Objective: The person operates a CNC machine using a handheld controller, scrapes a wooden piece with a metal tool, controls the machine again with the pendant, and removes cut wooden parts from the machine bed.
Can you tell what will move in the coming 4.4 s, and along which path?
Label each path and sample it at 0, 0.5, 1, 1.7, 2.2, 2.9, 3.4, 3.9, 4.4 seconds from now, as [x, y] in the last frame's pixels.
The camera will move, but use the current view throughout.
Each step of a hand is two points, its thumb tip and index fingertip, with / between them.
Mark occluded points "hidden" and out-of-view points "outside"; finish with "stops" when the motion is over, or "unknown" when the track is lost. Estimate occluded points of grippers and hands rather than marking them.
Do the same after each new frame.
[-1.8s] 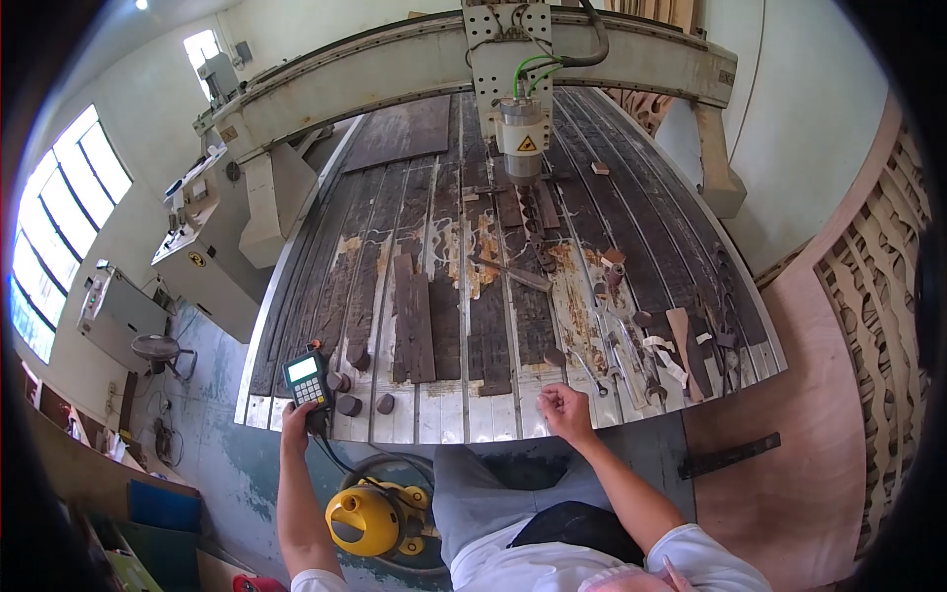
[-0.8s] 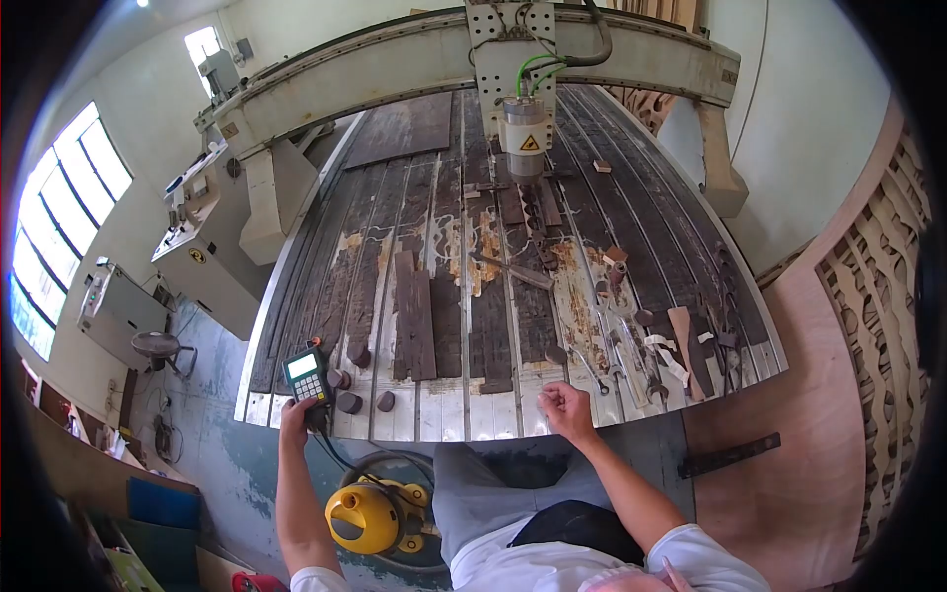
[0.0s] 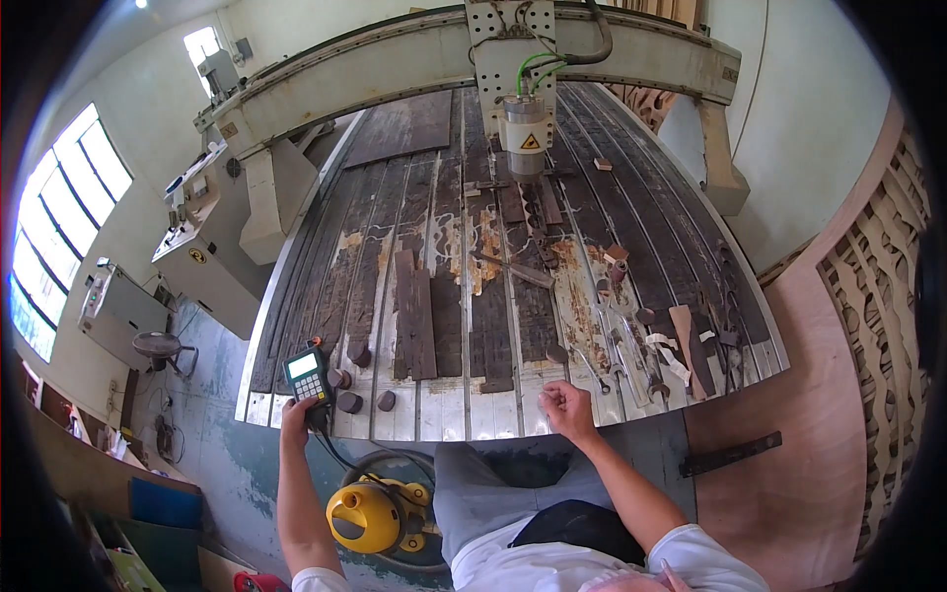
small oval dark wooden piece: [556, 354] [556, 354] [556, 354] [553, 352] [549, 361] [543, 389] [553, 392] stops
right hand: [542, 397]/[544, 390] [542, 397]/[545, 391] [542, 397]/[544, 391] [548, 360]/[553, 337] [575, 353]/[543, 330] [530, 396]/[530, 377] [539, 394]/[547, 383] stops

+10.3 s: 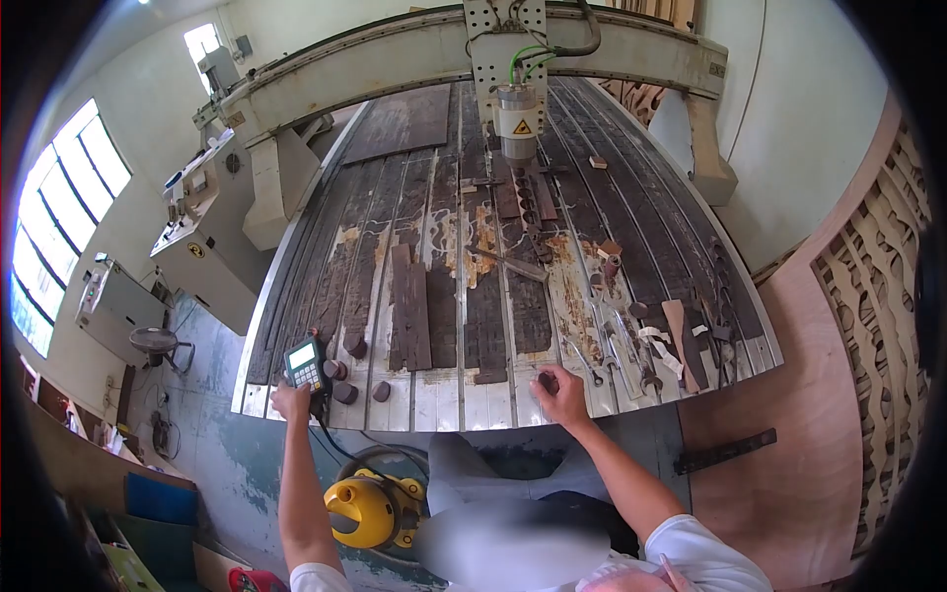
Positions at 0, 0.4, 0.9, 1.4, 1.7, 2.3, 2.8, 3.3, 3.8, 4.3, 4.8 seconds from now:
small oval dark wooden piece: [547, 382] [547, 382] [548, 382] [496, 399] [466, 394] [465, 396] [464, 393] stops
left hand: [305, 387]/[291, 387] [393, 381]/[378, 371] [434, 401]/[428, 389] [504, 400]/[498, 388] [473, 388]/[467, 386] stops
right hand: [534, 384]/[542, 372] [534, 383]/[541, 374] [533, 383]/[540, 374] [506, 389]/[511, 386] [503, 369]/[513, 359] [616, 363]/[626, 353] [612, 372]/[619, 367] [694, 343]/[698, 341] [710, 344]/[713, 345] [686, 346]/[689, 340] [595, 379]/[596, 368]

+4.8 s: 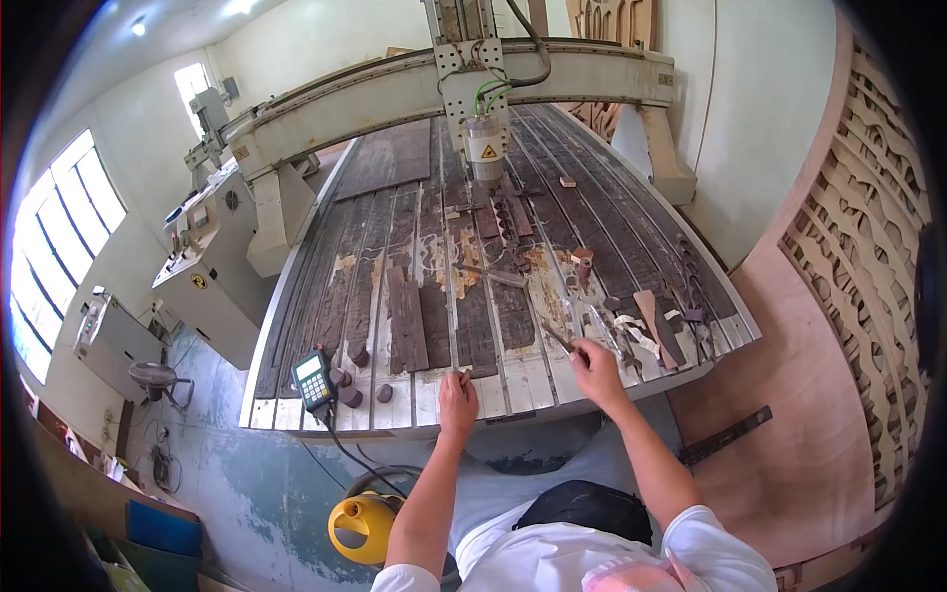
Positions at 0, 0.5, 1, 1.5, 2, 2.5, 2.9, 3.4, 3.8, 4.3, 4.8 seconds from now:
small oval dark wooden piece: [463, 380] [464, 379] [506, 374] [515, 370] [515, 380] [490, 399] [493, 400] [496, 391] [505, 375] stops
thin dark metal file: [558, 339] [580, 353] [554, 333] [532, 273] [527, 295] [558, 325] [547, 323] [531, 319] stops
flat metal scraper blade: [586, 322] [586, 322] [586, 322] [586, 322] [586, 322] [586, 322] [586, 322] [581, 314] [516, 255] [501, 264] [499, 268]
left hand: [466, 381]/[462, 379] [466, 380]/[462, 376] [509, 377]/[504, 367] [520, 375]/[520, 366] [518, 386]/[518, 377] [497, 401]/[495, 394] [498, 403]/[497, 396] [496, 393]/[497, 381] [496, 372]/[509, 369] [501, 365]/[518, 367] [501, 371]/[517, 372]
right hand: [574, 355]/[573, 346] [566, 382]/[565, 372] [557, 377]/[557, 376] [549, 354]/[552, 357] [537, 364]/[541, 363] [566, 370]/[572, 363] [558, 361]/[564, 355] [593, 342]/[598, 339] [556, 348]/[557, 338] [535, 378]/[539, 365] [537, 375]/[541, 364]

